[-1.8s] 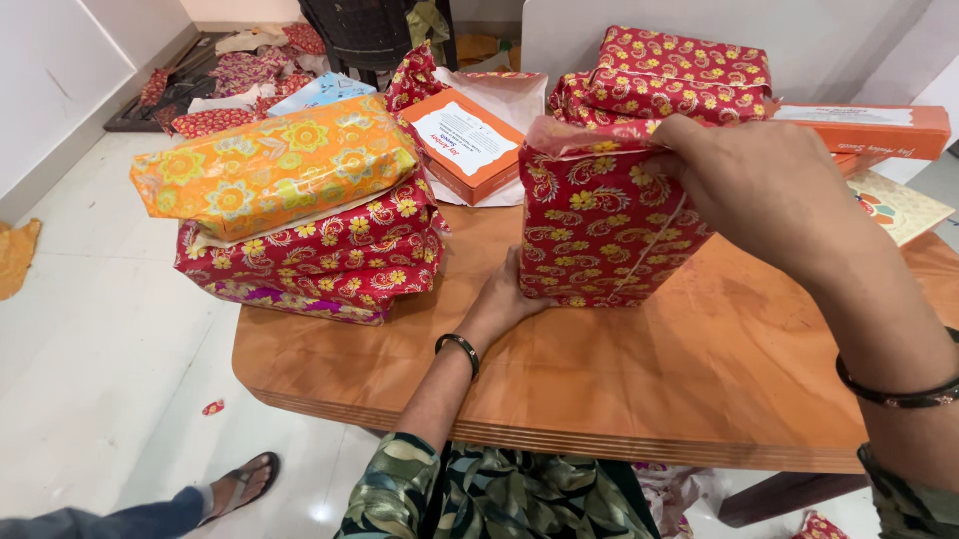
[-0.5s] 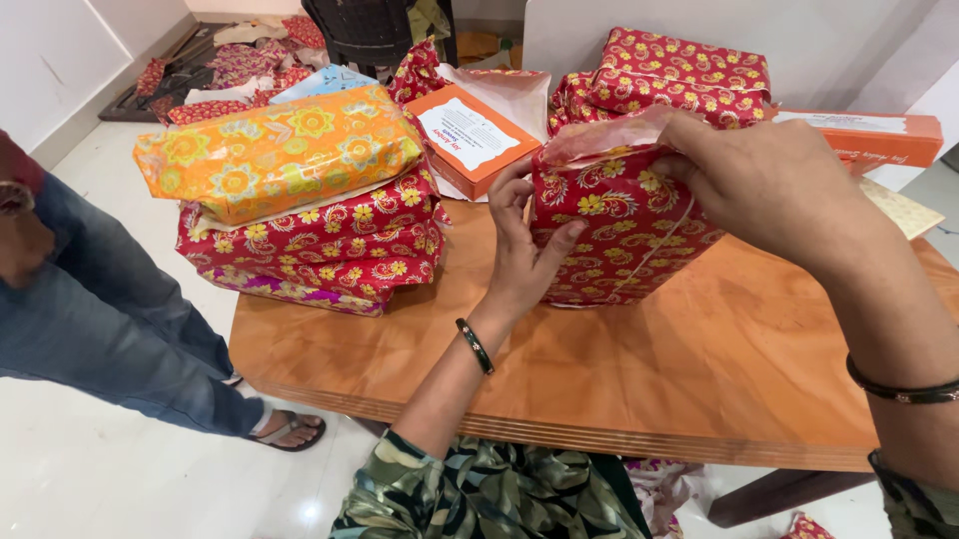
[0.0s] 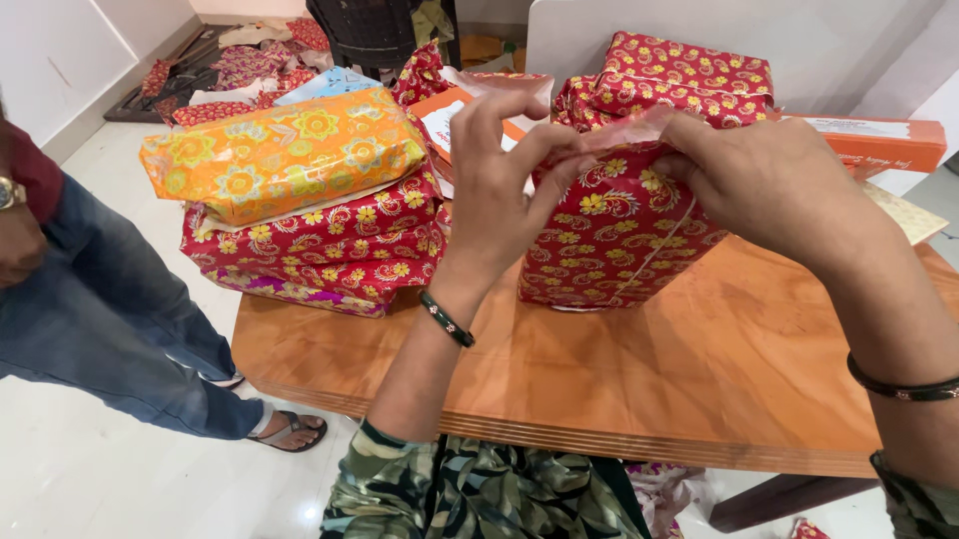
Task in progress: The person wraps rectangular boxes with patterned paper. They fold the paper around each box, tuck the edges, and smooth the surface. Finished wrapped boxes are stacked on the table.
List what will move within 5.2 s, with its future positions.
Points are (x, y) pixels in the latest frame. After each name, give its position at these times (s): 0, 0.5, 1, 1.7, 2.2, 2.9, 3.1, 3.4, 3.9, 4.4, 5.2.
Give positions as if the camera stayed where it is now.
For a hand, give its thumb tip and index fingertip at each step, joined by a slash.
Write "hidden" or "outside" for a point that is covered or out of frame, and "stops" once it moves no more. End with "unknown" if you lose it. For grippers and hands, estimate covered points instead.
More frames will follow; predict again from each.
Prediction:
box wrapped in red floral paper: (614, 219) (617, 218) (624, 219) (628, 216) (624, 223) (629, 224) (628, 224) (637, 218) (647, 218) (652, 218) (645, 217)
left hand: (590, 161)/(569, 137) (545, 181)/(537, 166) (570, 198)/(570, 165) (584, 195)/(574, 173) (591, 214)/(584, 187) (608, 205)/(599, 175) (606, 203)/(597, 174) (604, 202)/(593, 173) stops
right hand: (670, 164)/(667, 135) (671, 159)/(669, 130) (677, 159)/(678, 139) (681, 157)/(676, 131) (684, 166)/(680, 139) (676, 164)/(685, 141) (672, 169)/(683, 151) (730, 147)/(750, 107) (772, 190)/(789, 135) (832, 140)/(835, 129) (769, 223)/(752, 187)

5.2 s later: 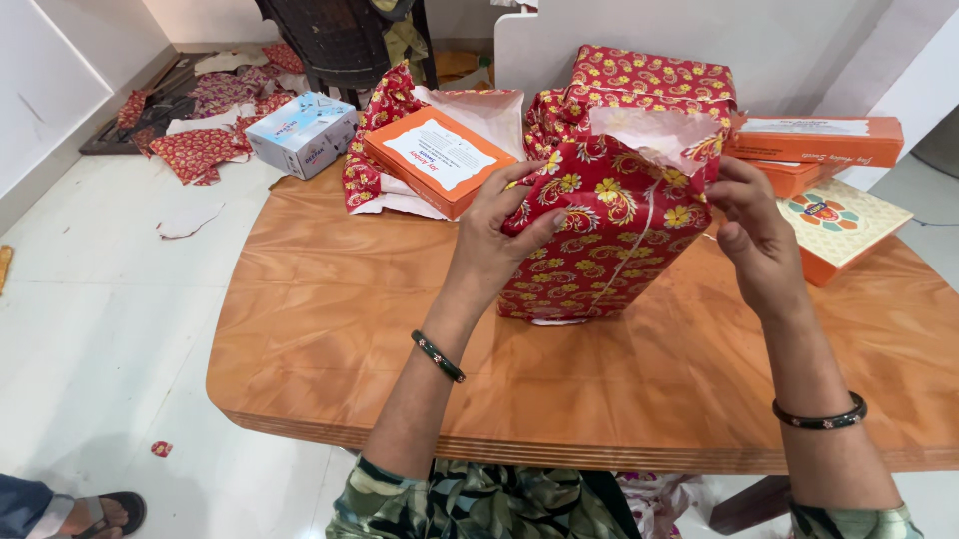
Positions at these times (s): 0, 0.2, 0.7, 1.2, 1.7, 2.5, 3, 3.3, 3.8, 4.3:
left hand: (560, 216)/(550, 186) (562, 216)/(552, 188) (563, 219)/(551, 191) (562, 224)/(552, 195) (563, 222)/(553, 197) (564, 224)/(551, 179) (564, 219)/(524, 175) (559, 210)/(548, 182) (562, 203)/(551, 160) (558, 202)/(556, 179)
right hand: (727, 230)/(709, 194) (707, 234)/(690, 197) (689, 224)/(673, 190) (699, 193)/(669, 183) (667, 199)/(666, 175) (659, 198)/(718, 107) (661, 197)/(717, 106) (658, 198)/(718, 104) (654, 201)/(709, 107) (660, 199)/(662, 165)

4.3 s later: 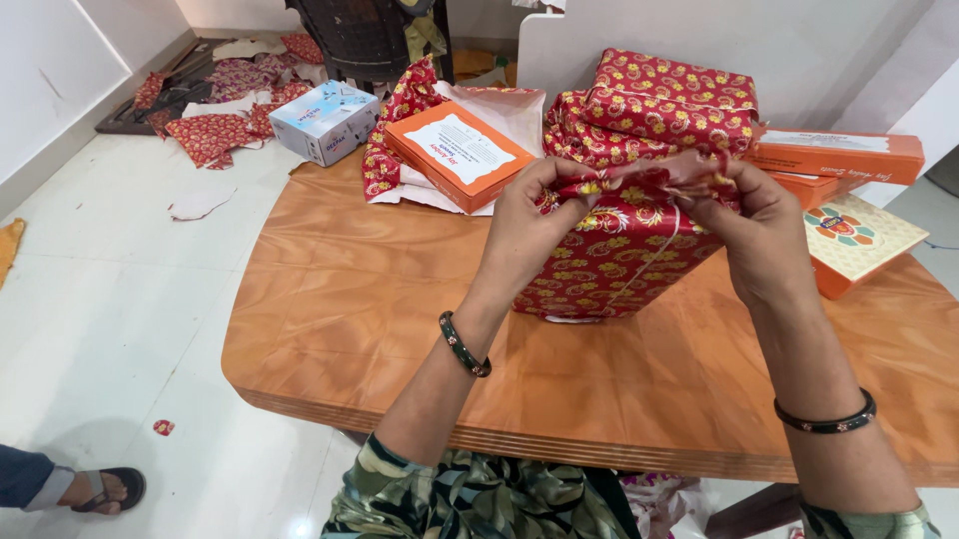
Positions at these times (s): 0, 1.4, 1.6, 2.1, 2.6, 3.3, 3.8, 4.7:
box wrapped in red floral paper: (623, 240) (621, 248) (619, 248) (612, 247) (617, 246) (620, 245) (628, 255) (598, 304)
left hand: (591, 201)/(589, 179) (562, 215)/(580, 219) (558, 214)/(576, 223) (602, 225)/(563, 225) (594, 230)/(570, 224) (592, 234)/(569, 228) (594, 260)/(570, 250) (536, 360)/(553, 329)
right hand: (690, 204)/(695, 170) (719, 232)/(709, 224) (722, 230)/(710, 228) (715, 221)/(705, 230) (681, 242)/(712, 215) (754, 225)/(737, 214) (711, 257)/(718, 193) (625, 392)/(633, 354)

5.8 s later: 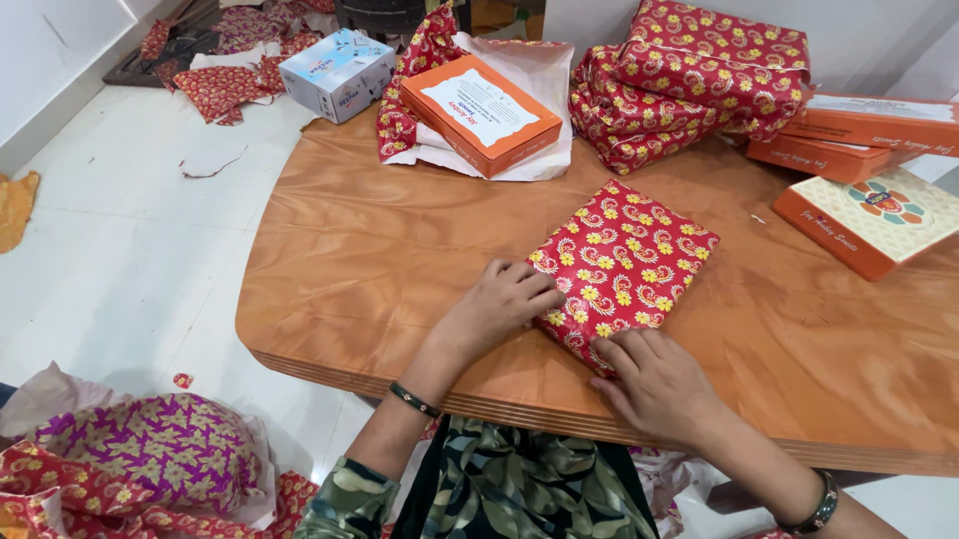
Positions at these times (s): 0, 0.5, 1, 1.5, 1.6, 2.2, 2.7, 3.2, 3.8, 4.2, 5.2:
box wrapped in red floral paper: (617, 269) (614, 270) (605, 273) (477, 246) (442, 242) (361, 235) stops
orange and cream sweets box: (479, 114) (479, 114) (479, 114) (479, 114) (479, 114) (479, 114) (485, 103) (473, 106) (469, 103) (464, 100) (694, 280)
red floral wrapping sheet with white back: (475, 103) (475, 103) (475, 103) (475, 103) (475, 103) (475, 103) (474, 85) (469, 88) (459, 89) (457, 85) (656, 269)
left hand: (536, 320)/(558, 297) (535, 336)/(524, 308) (523, 316)/(524, 303) (398, 256)/(377, 227) (367, 254)/(338, 229) (324, 213)/(270, 178) (516, 129)/(509, 94) (501, 141)/(500, 124) (500, 142)/(510, 130) (506, 147)/(512, 126) (571, 276)/(568, 253)
right hand: (596, 383)/(601, 341) (600, 381)/(602, 342) (690, 214)/(697, 212) (577, 243)/(577, 237) (535, 247)/(540, 235) (487, 221)/(495, 211) (562, 129)/(559, 136) (543, 109)/(536, 115) (536, 108)/(526, 111) (541, 94)/(533, 103) (782, 261)/(766, 272)

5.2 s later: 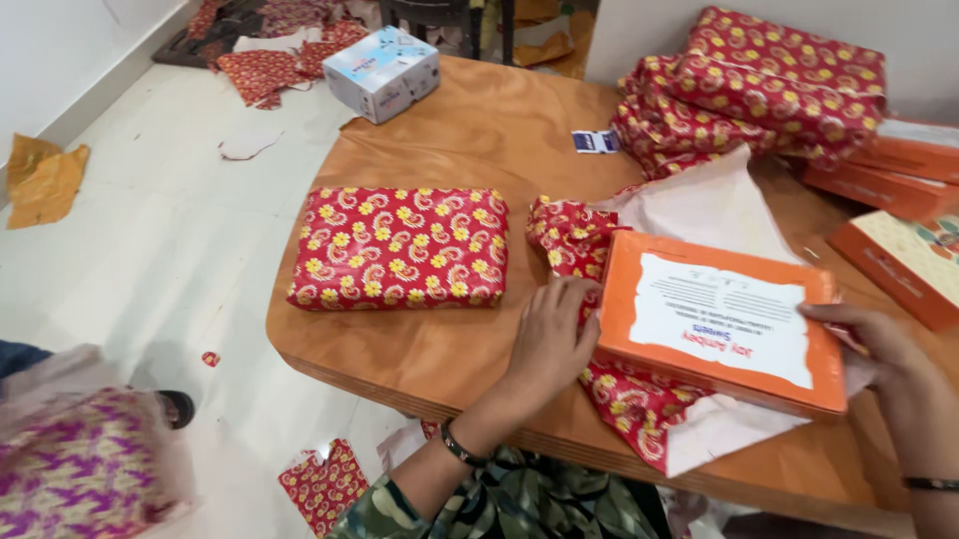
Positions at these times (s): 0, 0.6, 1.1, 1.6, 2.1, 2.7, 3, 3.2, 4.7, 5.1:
orange and cream sweets box: (719, 320) (706, 344) (794, 335) (893, 284) (724, 282) (649, 360) (671, 358) (669, 354) (637, 322) (639, 322)
red floral wrapping sheet with white back: (682, 311) (678, 333) (706, 369) (704, 360) (619, 331) (617, 349) (608, 350) (608, 350) (615, 332) (626, 340)
left hand: (593, 318)/(591, 293) (606, 318)/(586, 285) (642, 305)/(610, 273) (660, 415)/(660, 389) (456, 432)/(405, 413) (575, 444)/(554, 438) (615, 416)/(585, 373) (635, 404)/(599, 346) (450, 292)/(418, 267) (498, 283)/(491, 251)
right hand: (813, 303)/(794, 309) (711, 313)/(738, 274) (838, 299)/(860, 267) (920, 269)/(928, 237) (706, 312)/(703, 249) (654, 324)/(651, 290) (705, 305)/(726, 310) (700, 317)/(717, 319) (690, 314)/(703, 299) (690, 314)/(701, 301)

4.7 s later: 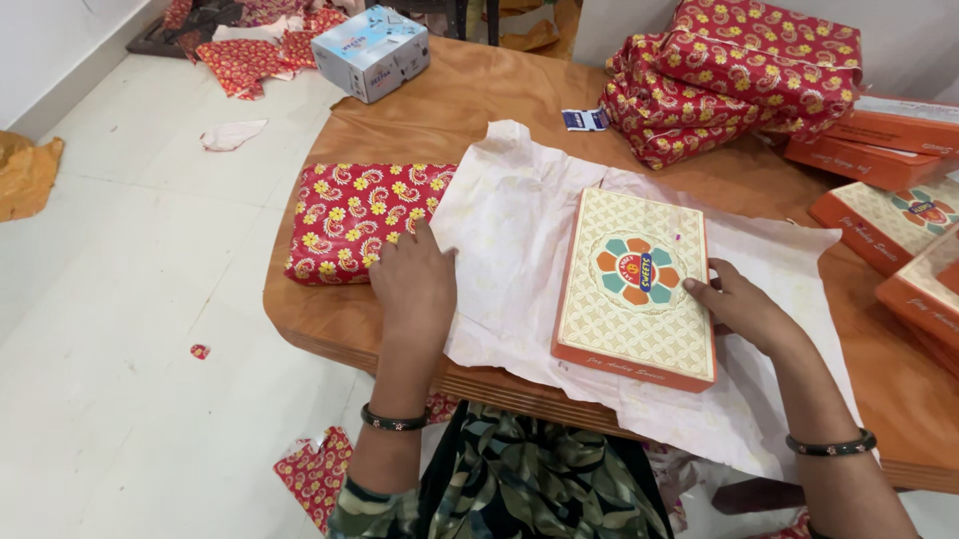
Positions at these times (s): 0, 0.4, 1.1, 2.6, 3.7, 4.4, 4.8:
red floral wrapping sheet with white back: (614, 292) (625, 297) (661, 303) (652, 310) (658, 305) stops
left hand: (453, 253)/(421, 228) (501, 241)/(494, 212) (671, 275)/(692, 276) (569, 393)/(566, 355) (650, 317)/(641, 257) (647, 339)/(669, 298) (658, 329)/(672, 281)
right hand: (687, 281)/(700, 269) (688, 281)/(697, 271) (689, 285)/(692, 267) (681, 282)/(697, 263) (691, 284)/(700, 260) (681, 252)/(690, 269) (672, 256)/(676, 265)

